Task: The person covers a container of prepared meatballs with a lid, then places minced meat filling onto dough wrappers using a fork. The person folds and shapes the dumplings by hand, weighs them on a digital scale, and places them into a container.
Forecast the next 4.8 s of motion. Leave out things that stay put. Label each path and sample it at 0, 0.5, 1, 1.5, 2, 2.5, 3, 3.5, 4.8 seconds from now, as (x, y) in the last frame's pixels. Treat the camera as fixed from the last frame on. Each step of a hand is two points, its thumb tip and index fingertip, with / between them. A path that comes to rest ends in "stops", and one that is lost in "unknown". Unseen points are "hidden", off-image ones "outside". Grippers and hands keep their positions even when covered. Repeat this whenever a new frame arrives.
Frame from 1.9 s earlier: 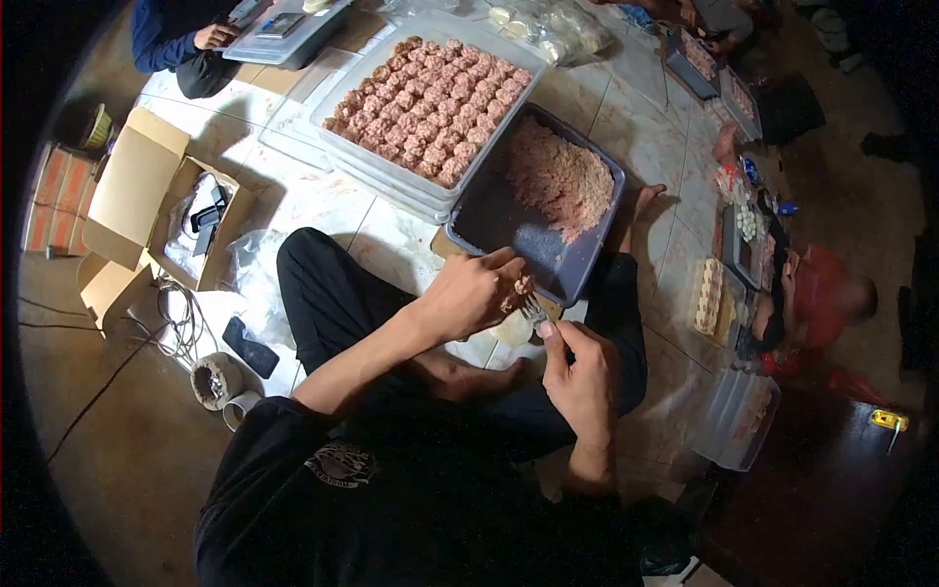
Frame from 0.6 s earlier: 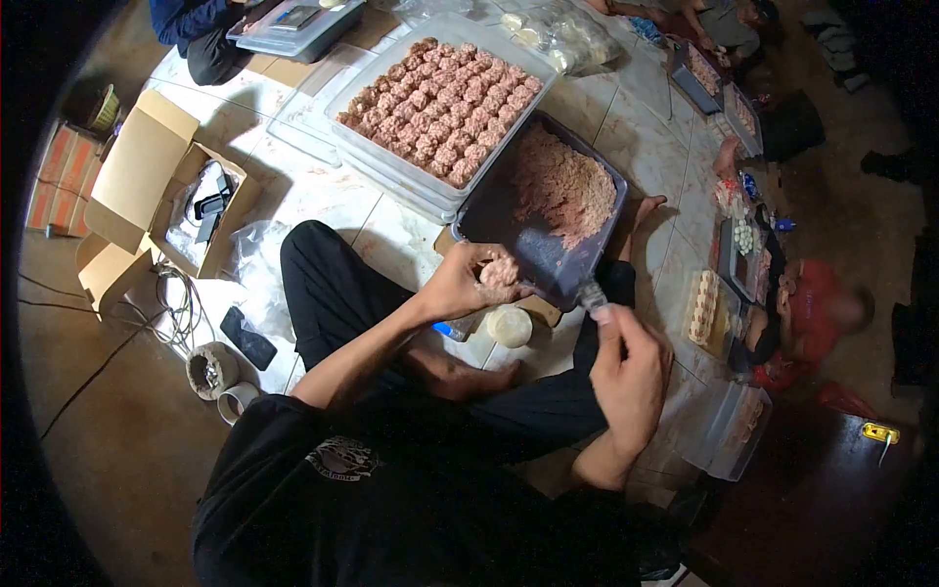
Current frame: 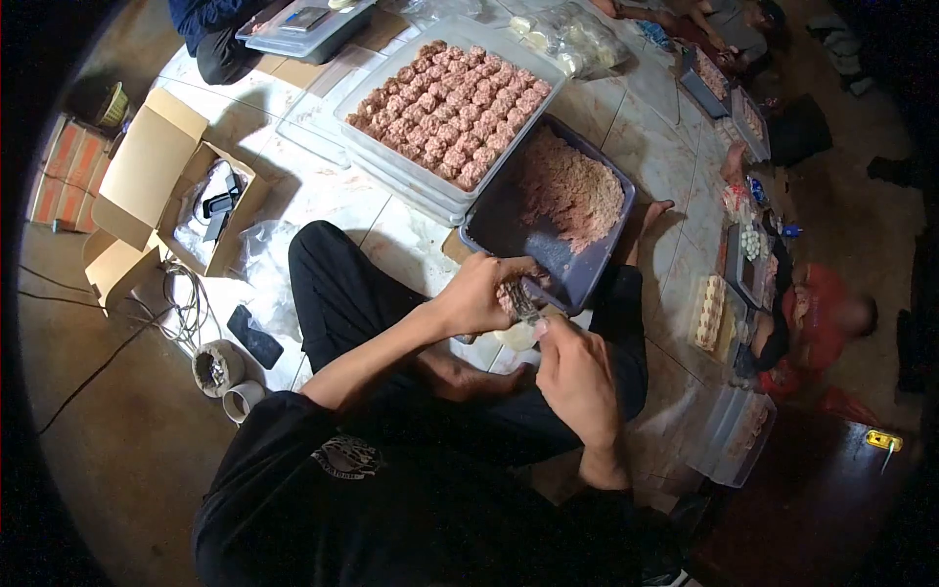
metal fork with blue handle: (530, 313) (534, 278) (536, 258) stops
open-topped meat dumpling: (509, 298) (482, 306) (463, 270) (458, 280) (454, 289) (450, 297) (475, 207) (447, 12) hidden
open-topped meat dumpling: hidden hidden hidden (486, 129) (472, 76) (462, 43) (462, 43) (462, 43) hidden
left hand: (524, 315)/(528, 280) (506, 314)/(480, 309) (495, 292)/(460, 287) (464, 325)/(472, 295) (450, 274)/(437, 266) (412, 253)/(417, 267) (415, 261)/(419, 275) (416, 255)/(423, 268) (295, 146)/(301, 149)
right hand: (545, 330)/(547, 330) (562, 264)/(563, 269) (453, 315)/(455, 294) (483, 133)/(487, 119) (420, 21)/(460, 36) (476, 225)/(479, 212) (482, 223)/(478, 207) (455, 21)/(452, 12) (507, 270)/(505, 252)

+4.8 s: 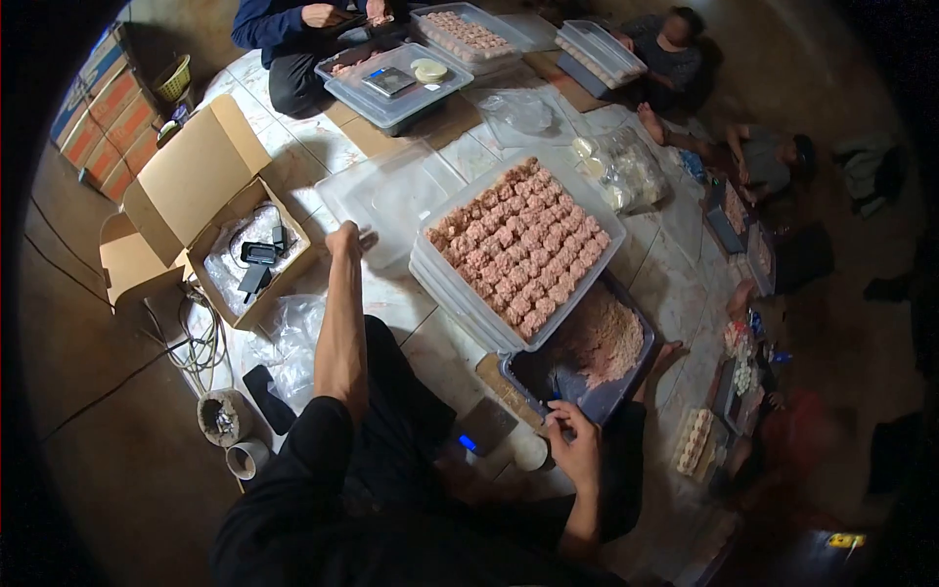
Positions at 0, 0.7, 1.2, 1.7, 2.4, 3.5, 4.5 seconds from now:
clear plastic lid with white sticker: (390, 205) (528, 214) (540, 239) (525, 242) (571, 289) hidden hidden
clear container full of dumplings: (519, 247) (519, 247) (519, 247) (523, 254) (559, 303) hidden hidden
empty clear plastic container: hidden hidden hidden hidden (444, 204) (523, 250) (527, 240)
left hand: (354, 223)/(356, 226) (450, 284)/(441, 274) (475, 274)/(447, 278) (442, 267)/(432, 272) (399, 212)/(385, 220) (457, 258)/(440, 260) (462, 253)/(418, 212)
right hand: (553, 422)/(553, 406) (539, 271)/(552, 260) (568, 282)/(584, 262) (582, 274)/(584, 267) (632, 339)/(621, 315) (598, 342)/(592, 324) (608, 208)/(629, 228)

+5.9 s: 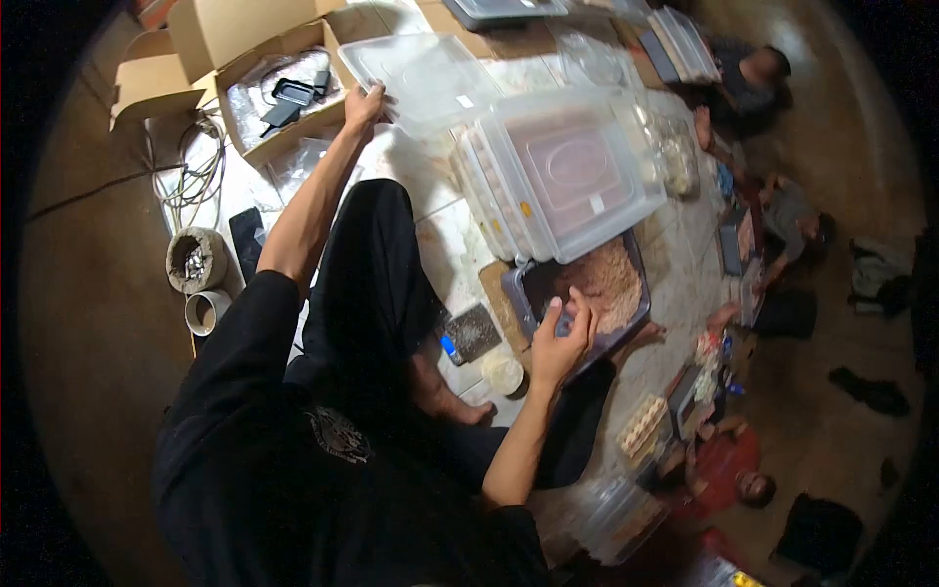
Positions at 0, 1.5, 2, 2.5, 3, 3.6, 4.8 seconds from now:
metal fork with blue handle: hidden hidden hidden (546, 313) (556, 325) (587, 309) (580, 339)
dough wrapper with meat filling: hidden (464, 320) (469, 323) (483, 319) (534, 288) (506, 284) (528, 315)
left hand: (384, 84)/(382, 84) (468, 303)/(479, 307) (471, 310)/(481, 317) (489, 302)/(498, 309) (549, 296)/(545, 290) (506, 254)/(521, 271) (533, 288)/(548, 305)
right hand: (557, 301)/(571, 292) (573, 303)/(573, 308) (572, 302)/(571, 305) (548, 321)/(546, 320) (561, 343)/(560, 343) (588, 320)/(591, 312) (567, 348)/(580, 336)

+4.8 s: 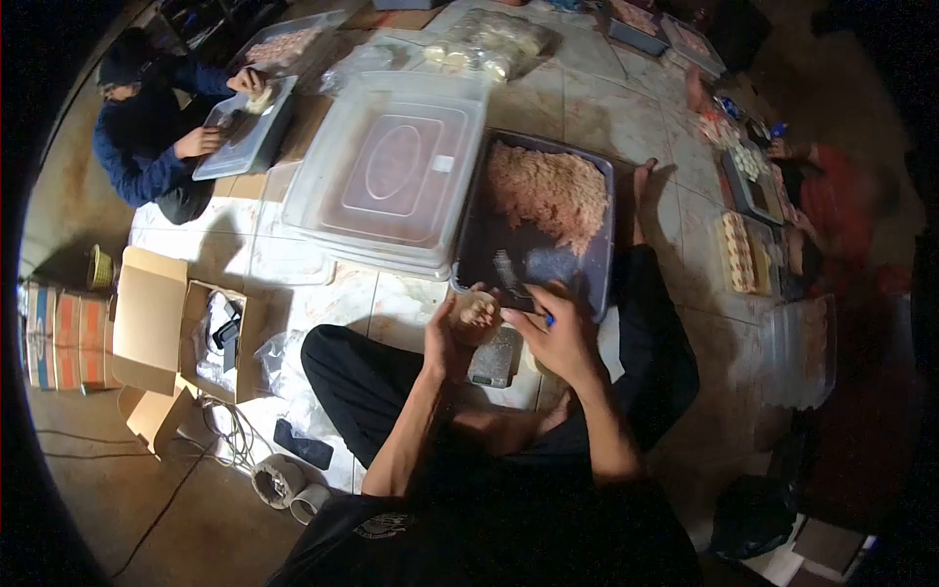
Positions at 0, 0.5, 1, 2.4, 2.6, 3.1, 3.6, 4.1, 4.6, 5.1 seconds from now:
metal fork with blue handle: (521, 291) (530, 334) (589, 301) (530, 349) (523, 346) (574, 329) (532, 351) (539, 341) (534, 331) (529, 320)
dough wrapper with meat filling: (474, 314) (533, 361) (568, 351) (484, 311) (478, 297) (478, 328) (487, 320) (471, 313) (460, 303) (484, 313)
left hand: (450, 293)/(484, 286) (511, 338)/(529, 336) (569, 371)/(561, 346) (546, 341)/(507, 298) (544, 353)/(497, 292) (528, 342)/(503, 313) (539, 339)/(506, 315) (511, 317)/(493, 300) (508, 317)/(489, 318) (503, 325)/(493, 308)
right hand: (514, 314)/(520, 287) (539, 344)/(544, 335) (595, 325)/(594, 310) (547, 361)/(542, 343) (555, 358)/(548, 346) (582, 351)/(579, 338) (543, 363)/(537, 352) (553, 350)/(558, 345) (571, 287)/(577, 295) (551, 326)/(559, 327)

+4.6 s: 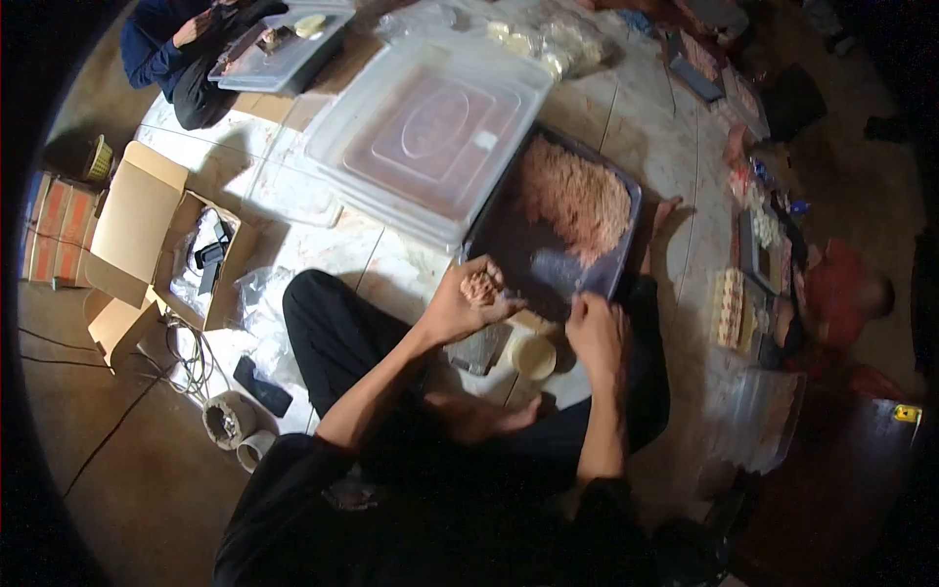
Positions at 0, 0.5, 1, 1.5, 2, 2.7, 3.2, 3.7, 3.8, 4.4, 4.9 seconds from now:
metal fork with blue handle: (546, 335) (544, 323) (577, 318) hidden hidden hidden hidden (543, 263) (544, 279) (506, 309) (504, 321)
dough wrapper with meat filling: (478, 288) (497, 303) (492, 299) (425, 286) (473, 336) stops
dough wrapper with meat filling: hidden hidden hidden hidden hidden hidden (537, 355) (440, 294) (458, 282) (486, 286) (480, 289)
left hand: (519, 313)/(499, 308) (509, 319)/(503, 299) (516, 322)/(504, 309) (465, 288)/(442, 292) (476, 345)/(474, 337) (485, 360)/(483, 327) (540, 375)/(545, 366) (420, 274)/(444, 273) (444, 261)/(465, 262) (442, 250)/(498, 267) (433, 250)/(498, 266)
right hand: (582, 299)/(585, 308) (565, 335)/(570, 338) (594, 331)/(592, 334) (560, 282)/(562, 284) (587, 293)/(588, 292) (560, 244)/(564, 249) (552, 218)/(553, 216) (557, 273)/(550, 266) (561, 285)/(551, 274) (517, 329)/(516, 322) (516, 329)/(520, 324)

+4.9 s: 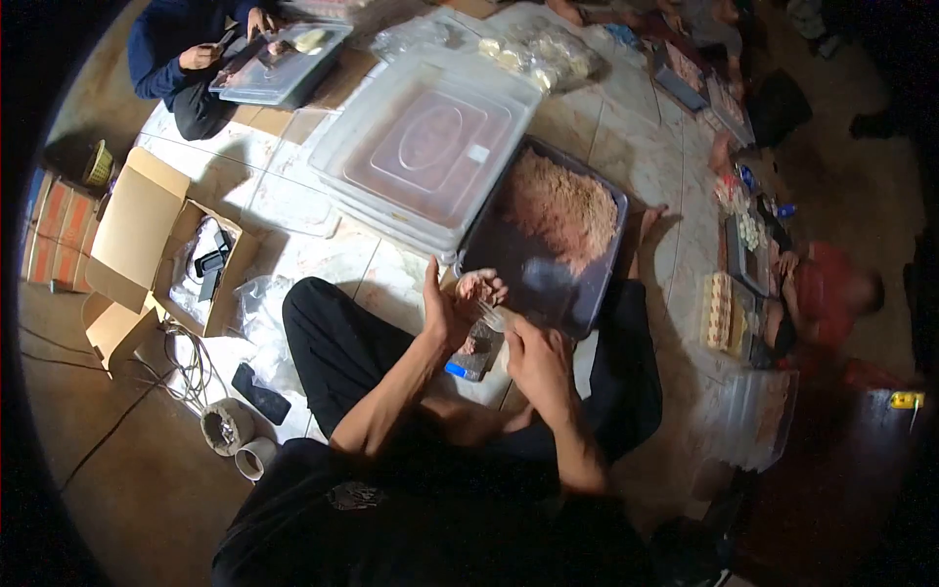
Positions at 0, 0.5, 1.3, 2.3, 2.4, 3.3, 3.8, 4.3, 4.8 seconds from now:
metal fork with blue handle: (497, 321) (551, 313) (536, 330) (572, 328) (564, 339) (523, 334) (513, 310) (576, 228) (520, 321)
dough wrapper with meat filling: (474, 293) (498, 313) (495, 304) (492, 291) (494, 304) (505, 313) (494, 294) (477, 287) (496, 306)
left hand: (430, 256)/(491, 271) (474, 278)/(513, 289) (528, 321)/(510, 290) (523, 318)/(506, 302) (526, 322)/(503, 299) (504, 317)/(503, 305) (491, 293)/(487, 283) (516, 299)/(498, 284) (494, 309)/(484, 302)
right hand: (510, 328)/(513, 324) (524, 301)/(526, 316) (548, 343)/(547, 339) (575, 341)/(571, 333) (562, 353)/(557, 350) (534, 341)/(541, 352) (521, 310)/(526, 314) (576, 219)/(582, 224) (535, 335)/(541, 333)

